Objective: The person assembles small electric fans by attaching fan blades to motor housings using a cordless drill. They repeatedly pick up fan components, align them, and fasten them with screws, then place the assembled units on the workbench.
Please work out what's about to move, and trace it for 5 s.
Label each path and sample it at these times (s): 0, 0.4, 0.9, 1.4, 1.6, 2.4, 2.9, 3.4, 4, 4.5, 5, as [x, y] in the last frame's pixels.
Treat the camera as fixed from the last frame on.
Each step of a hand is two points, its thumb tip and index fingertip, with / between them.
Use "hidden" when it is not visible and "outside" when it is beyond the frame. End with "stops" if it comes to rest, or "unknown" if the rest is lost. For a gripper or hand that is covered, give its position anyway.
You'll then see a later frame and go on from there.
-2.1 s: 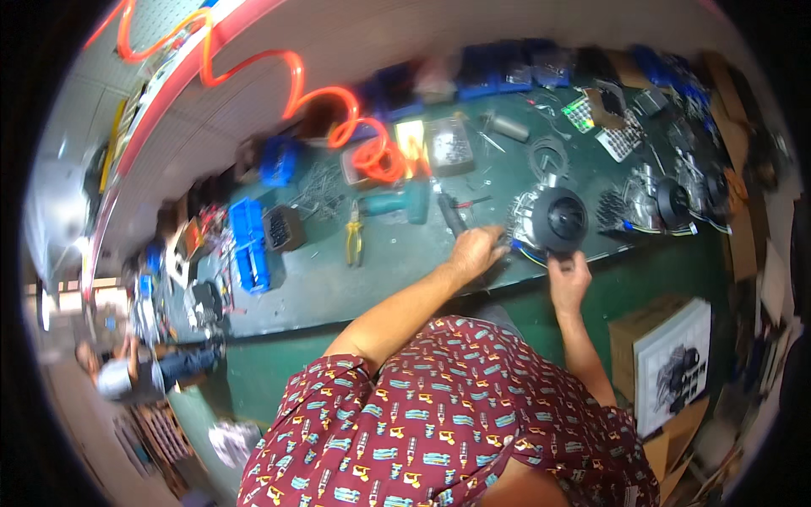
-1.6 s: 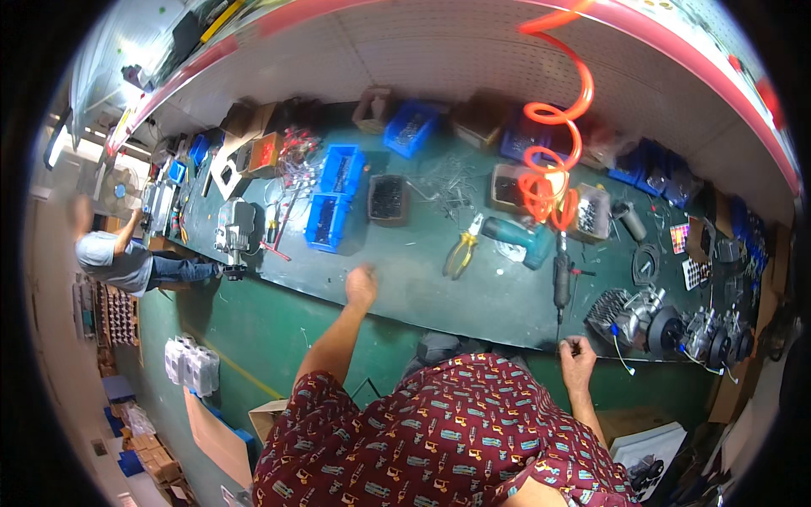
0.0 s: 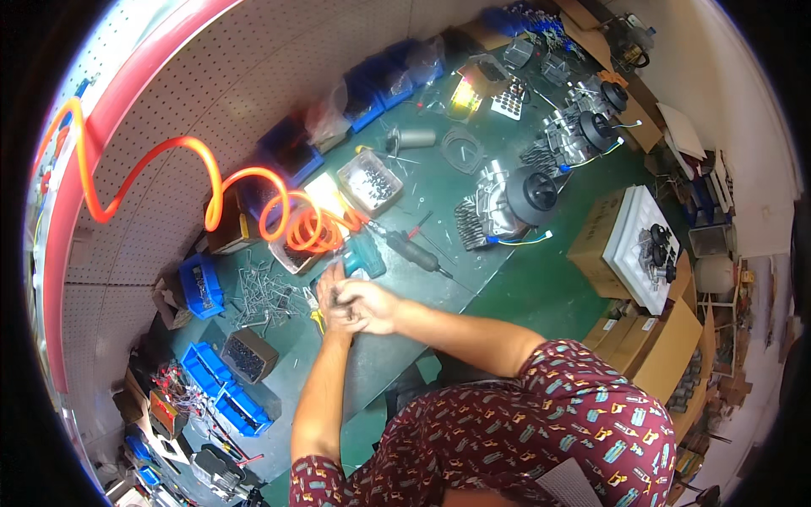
teal cordless drill: [362, 255] [366, 257] [350, 364] [393, 354] [423, 330] [550, 149] [563, 123] [565, 122] [566, 113] [568, 141] [566, 143]
metal motor housing with black fan: [513, 203] [513, 203] [513, 203] [513, 203] [513, 203] [513, 203] [486, 213] [485, 214] [471, 219] stops
left hand: [357, 290]/[340, 267] [353, 280]/[339, 245] [357, 377]/[352, 365] [408, 365]/[400, 338] [432, 343]/[420, 320] [525, 202]/[503, 174] [540, 166]/[525, 134] [541, 166]/[526, 134] [542, 156]/[529, 127] [544, 180]/[528, 158] [545, 183]/[526, 160]
right hand: [334, 302]/[331, 301] [416, 274]/[403, 280] [460, 276]/[442, 278] [559, 239]/[551, 229] [574, 213]/[566, 204] [522, 175]/[511, 180] [504, 200]/[486, 189] [500, 200]/[483, 186] [491, 196]/[481, 190] [493, 206]/[481, 193] [489, 204]/[479, 193]

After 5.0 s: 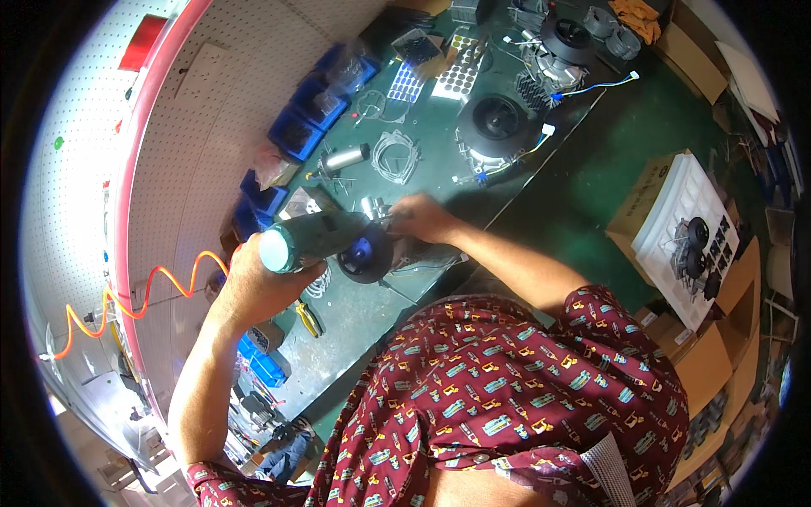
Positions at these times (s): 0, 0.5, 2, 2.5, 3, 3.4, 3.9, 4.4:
teal cordless drill: [308, 240] [269, 243] [309, 312] [312, 232] [325, 221] [328, 227] [303, 258] [343, 295]
metal motor housing with black fan: [373, 251] [424, 194] [424, 194] [424, 194] [412, 203] stops
left hand: [318, 270]/[313, 243] [291, 273]/[285, 251] [327, 329]/[323, 313] [318, 266]/[321, 237] [322, 258]/[321, 231] [324, 263]/[320, 238] [313, 295]/[311, 261] [365, 319]/[359, 297]
right hand: [393, 229]/[390, 215] [448, 180]/[433, 170] [408, 235]/[394, 236] [462, 225]/[467, 218] [450, 225]/[457, 219] [449, 225]/[456, 219] [476, 222]/[468, 218] [474, 218]/[466, 219]

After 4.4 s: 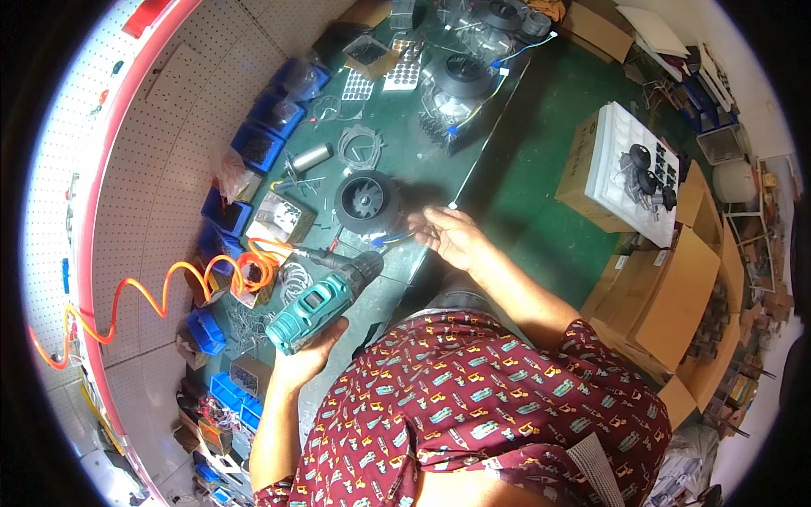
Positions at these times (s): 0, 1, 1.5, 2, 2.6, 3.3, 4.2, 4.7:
teal cordless drill: [319, 305] [324, 303] [342, 197] [354, 201] [356, 224] [291, 308] [301, 330] [279, 344]
metal motor housing with black fan: [370, 205] [370, 205] [384, 218] [384, 222] [390, 231] [339, 260] stops
left hand: [345, 325]/[335, 305] [319, 320]/[311, 308] [327, 238]/[323, 207] [330, 241]/[329, 210] [329, 261]/[328, 227] [319, 337]/[308, 315] [330, 344]/[322, 325] [306, 359]/[297, 339]
right hand: [430, 210]/[422, 212] [422, 212]/[418, 213] [411, 216]/[396, 210] [404, 226]/[408, 202] [378, 241]/[386, 204] [420, 225]/[411, 208] [411, 195]/[395, 191] [364, 210]/[348, 214]

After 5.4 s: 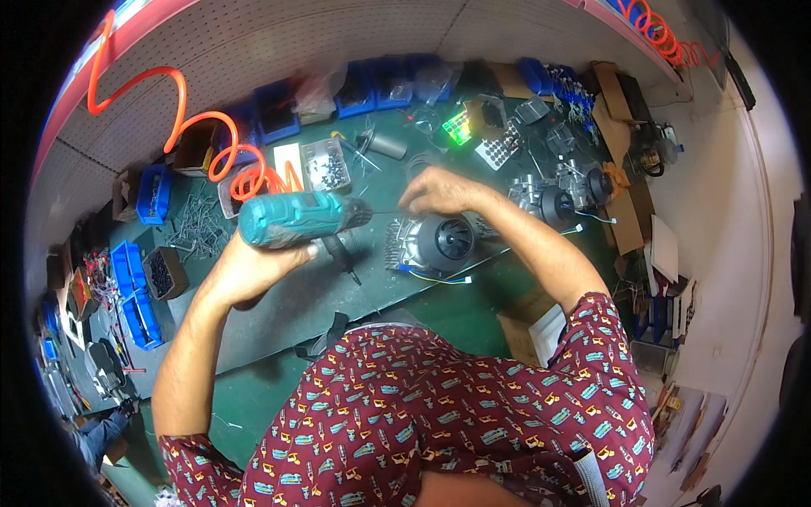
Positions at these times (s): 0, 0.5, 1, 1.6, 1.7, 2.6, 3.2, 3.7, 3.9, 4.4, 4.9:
teal cordless drill: [299, 218] [367, 176] [463, 167] [465, 170] [452, 162] [286, 357] [289, 353] [300, 274] [355, 269] [351, 206] [326, 194]
metal motor housing with black fan: [437, 242] [437, 242] [433, 238] [436, 241] [435, 239] [369, 250] stops
left hand: [314, 256]/[314, 222] [346, 224]/[355, 181] [401, 192]/[410, 176] [412, 203]/[406, 177] [405, 201]/[396, 172] [320, 350]/[302, 348] [321, 347]/[302, 343] [337, 293]/[322, 269] [397, 294]/[382, 267] [376, 239]/[368, 209] [358, 240]/[328, 214]
right hand: [415, 210]/[403, 205] [424, 175]/[422, 168] [415, 211]/[407, 206] [426, 216]/[419, 199] [421, 212]/[411, 193] [347, 210]/[343, 209] [344, 210]/[342, 208] [489, 126]/[476, 123] [560, 192]/[550, 188] [531, 173]/[523, 161] [476, 177]/[466, 167]

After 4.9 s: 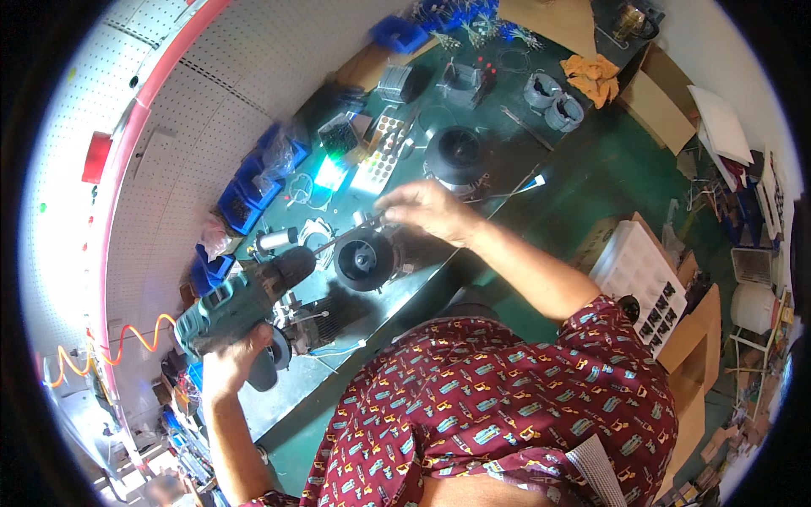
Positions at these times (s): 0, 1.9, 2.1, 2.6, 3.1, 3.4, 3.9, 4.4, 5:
teal cordless drill: [237, 304] [299, 258] [302, 266] [296, 255] [294, 245] [293, 245] [288, 232] [287, 225] [298, 213]
left hand: [268, 330]/[258, 315] [302, 288]/[299, 257] [291, 290]/[284, 256] [301, 287]/[295, 254] [305, 280]/[308, 250] [297, 278]/[301, 243] [288, 271]/[297, 239] [289, 264]/[297, 231] [295, 257]/[301, 223]
right hand: [388, 215]/[379, 211] [387, 270]/[382, 247] [383, 269]/[380, 247] [378, 268]/[375, 246] [377, 265]/[371, 245] [376, 263]/[371, 246] [373, 261]/[369, 249] [377, 266]/[370, 246] [396, 296]/[401, 282]

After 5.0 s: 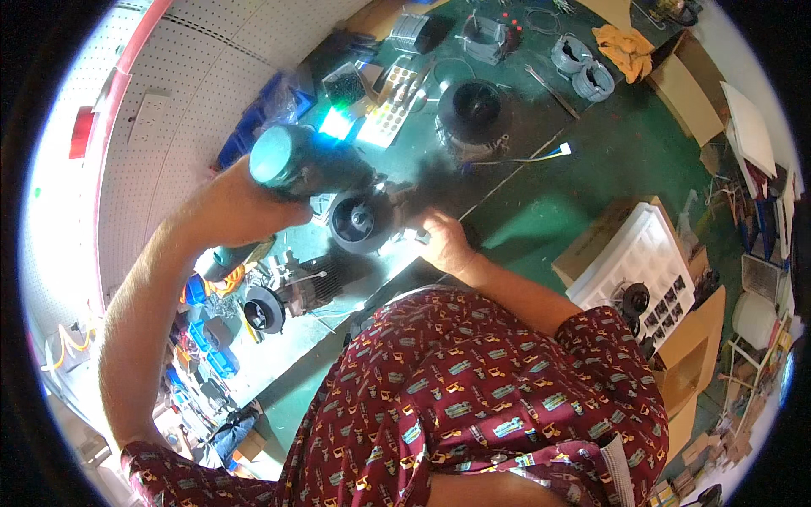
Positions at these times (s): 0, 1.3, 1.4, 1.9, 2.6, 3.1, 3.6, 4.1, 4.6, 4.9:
teal cordless drill: [304, 162] [345, 116] [327, 133] [311, 148] [343, 132] [257, 201] [280, 313] [285, 312] [287, 307] [292, 297]
left hand: [303, 216]/[307, 173] [333, 168]/[345, 136] [320, 183]/[338, 145] [307, 196]/[316, 161] [344, 184]/[353, 145] [286, 246]/[275, 218] [309, 335]/[305, 318] [308, 335]/[306, 321] [308, 329]/[305, 309] [312, 319]/[309, 299]
right hand: [407, 241]/[412, 225] [427, 223]/[434, 211] [420, 227]/[428, 216] [414, 234]/[420, 223] [422, 231]/[429, 221] [456, 241]/[450, 235] [415, 245]/[412, 242] [414, 232]/[406, 234] [395, 219]/[387, 224] [393, 221]/[381, 222]

